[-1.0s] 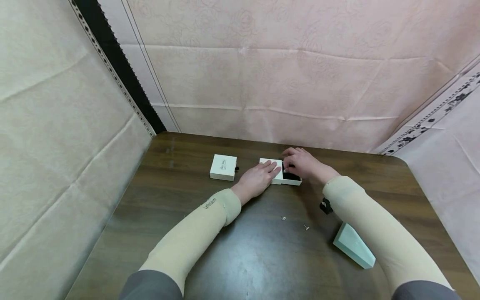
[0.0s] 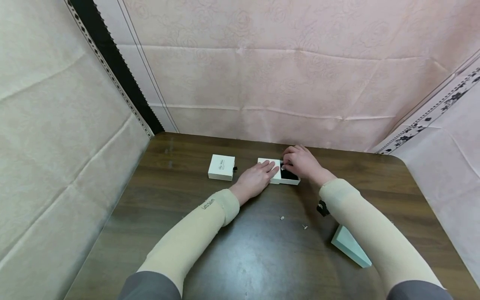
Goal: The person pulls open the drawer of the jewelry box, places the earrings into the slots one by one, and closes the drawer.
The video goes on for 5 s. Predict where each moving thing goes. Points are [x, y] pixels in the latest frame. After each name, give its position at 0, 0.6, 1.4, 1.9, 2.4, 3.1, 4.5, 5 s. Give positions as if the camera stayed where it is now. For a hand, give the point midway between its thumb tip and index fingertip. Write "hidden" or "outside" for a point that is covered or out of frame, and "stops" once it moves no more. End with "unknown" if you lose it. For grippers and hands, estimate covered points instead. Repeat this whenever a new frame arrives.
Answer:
small stud earring: [282, 217] [282, 217] [282, 217] hidden hidden hidden [295, 167] [292, 169]
right hand: [283, 167] [286, 169] [289, 195] [280, 214] [279, 216] [282, 208] [294, 166] [291, 168]

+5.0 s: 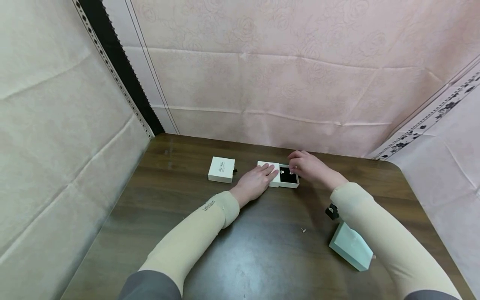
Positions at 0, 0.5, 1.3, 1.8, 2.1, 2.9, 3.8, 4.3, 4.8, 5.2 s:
right hand: [290, 171] [289, 173] [290, 172] [290, 172] [292, 168] [300, 175] [297, 175] [292, 175] [286, 175] [282, 174]

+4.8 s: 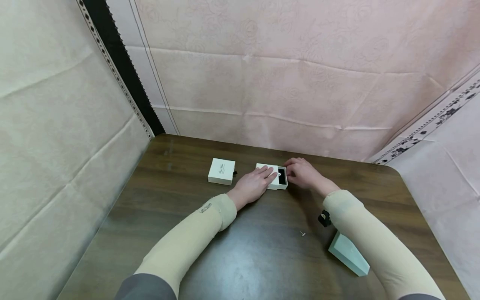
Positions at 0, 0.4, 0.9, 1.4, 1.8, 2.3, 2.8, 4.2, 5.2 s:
mint green jewelry box with drawer: [349, 253] [349, 253] [349, 253] [349, 253] [349, 253] [349, 253] [352, 252] [334, 234] [314, 210]
left hand: [271, 179] [271, 179] [271, 179] [272, 180] [275, 184] [272, 193] [260, 203] [254, 215] unknown
right hand: [287, 178] [282, 177] [279, 177] [292, 177] [306, 185] [325, 213] [337, 237] [323, 229] [304, 207]

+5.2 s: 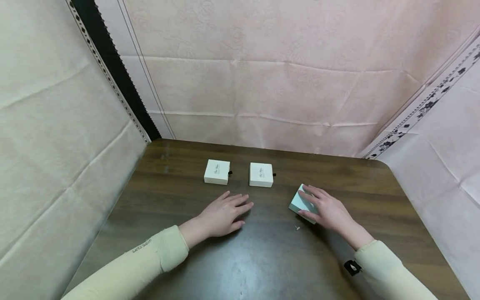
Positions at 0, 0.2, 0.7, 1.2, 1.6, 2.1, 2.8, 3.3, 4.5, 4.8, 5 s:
mint green jewelry box with drawer: [307, 203] [305, 200] [299, 191] [295, 182] [297, 181] [296, 178] [296, 176] [297, 177] stops
right hand: [297, 202] [295, 198] [291, 188] [290, 179] [290, 177] [291, 172] [291, 171] [312, 172] [323, 186] stops

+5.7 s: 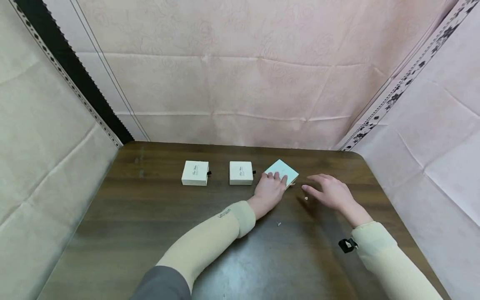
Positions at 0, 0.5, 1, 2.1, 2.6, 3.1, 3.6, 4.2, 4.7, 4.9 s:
right hand: [304, 182] [306, 184] [303, 183] [304, 180] [304, 179] [302, 177] [301, 177] [300, 177] [298, 175] [295, 175]

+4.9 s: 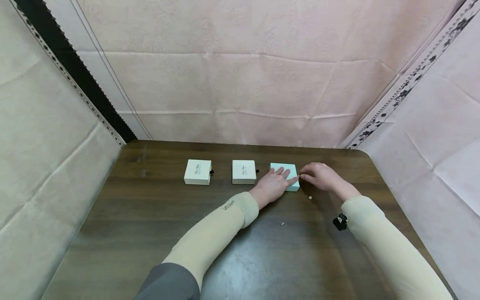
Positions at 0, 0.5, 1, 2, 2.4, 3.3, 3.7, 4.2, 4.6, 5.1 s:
right hand: [299, 174] [294, 175] [293, 176] [299, 176] [309, 176] [316, 176] [315, 176] [318, 180] [315, 194] [311, 198]

